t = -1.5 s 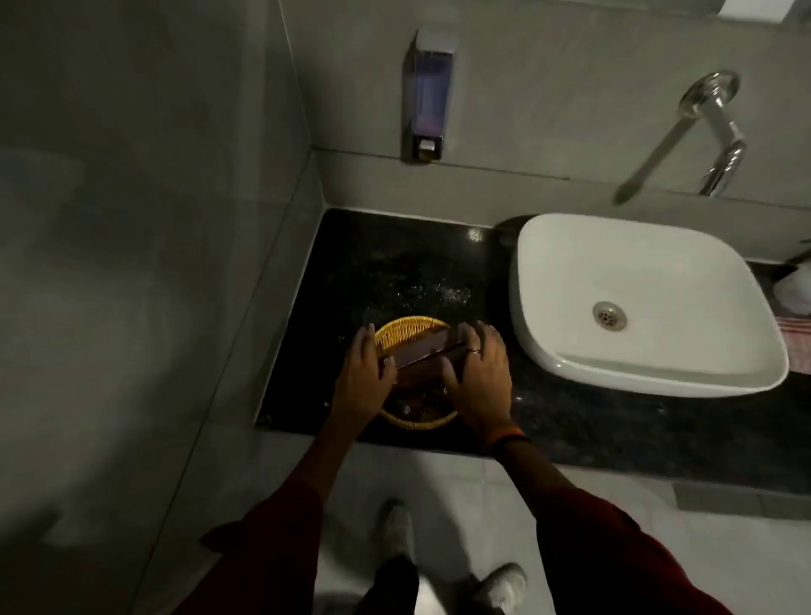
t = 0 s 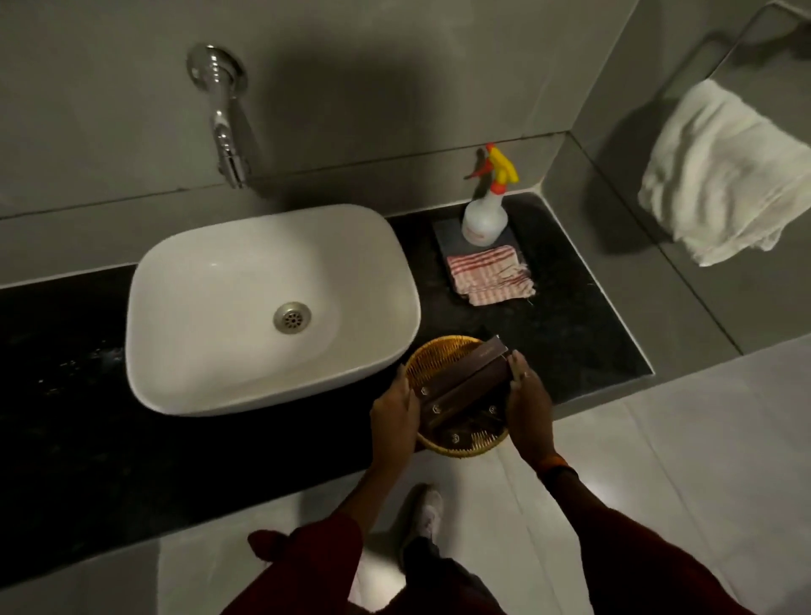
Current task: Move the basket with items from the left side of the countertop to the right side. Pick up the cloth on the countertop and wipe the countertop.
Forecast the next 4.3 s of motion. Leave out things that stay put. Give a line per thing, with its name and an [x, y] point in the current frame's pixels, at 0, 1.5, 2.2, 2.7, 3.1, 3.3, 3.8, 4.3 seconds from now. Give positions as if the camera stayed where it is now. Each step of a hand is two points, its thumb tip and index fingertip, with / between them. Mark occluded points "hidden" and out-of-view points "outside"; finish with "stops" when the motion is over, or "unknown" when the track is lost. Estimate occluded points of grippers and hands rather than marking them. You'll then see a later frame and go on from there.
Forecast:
round yellow wicker basket with brown boxes: [459, 396] [473, 374] stops
red and white striped cloth: [490, 275] [492, 263] [171, 407] [97, 464] [137, 449] [150, 413] [93, 356] [62, 381]
left hand: [410, 386]/[400, 362] [472, 257]/[466, 246] [101, 399]/[126, 394] [52, 482]/[37, 442] [53, 474]/[37, 443] [59, 473]/[41, 441] [59, 471]/[28, 439] [54, 384]/[67, 355]
right hand: [506, 376]/[509, 359] [513, 230]/[512, 238] [178, 378]/[190, 359] [121, 456]/[129, 423] [68, 462]/[126, 420] [85, 417]/[140, 381] [35, 389]/[59, 347] [93, 440]/[119, 401]

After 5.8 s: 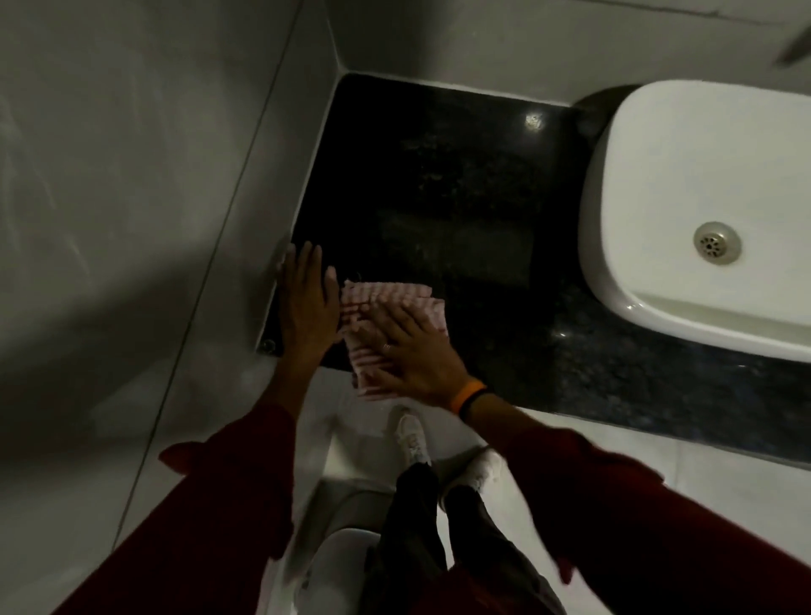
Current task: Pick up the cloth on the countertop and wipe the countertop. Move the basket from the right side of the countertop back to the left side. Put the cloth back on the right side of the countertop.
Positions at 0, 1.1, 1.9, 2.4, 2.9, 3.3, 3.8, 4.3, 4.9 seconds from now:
round yellow wicker basket with brown boxes: outside outside outside outside [793, 452] [527, 374] [435, 307] [438, 300] [438, 300]
red and white striped cloth: [393, 335] [467, 181] [466, 187] [466, 187] [466, 187] [466, 187] [466, 187] [467, 183] outside
left hand: [328, 270]/[313, 251] [398, 265]/[380, 229] outside outside [771, 448]/[793, 393] [472, 374]/[474, 324] [384, 296]/[370, 255] [448, 173]/[430, 180] [770, 139]/[783, 121]
right hand: [373, 370]/[364, 324] [439, 237]/[451, 197] outside outside outside [623, 379]/[627, 351] [514, 289]/[528, 278] [495, 182]/[504, 198] outside

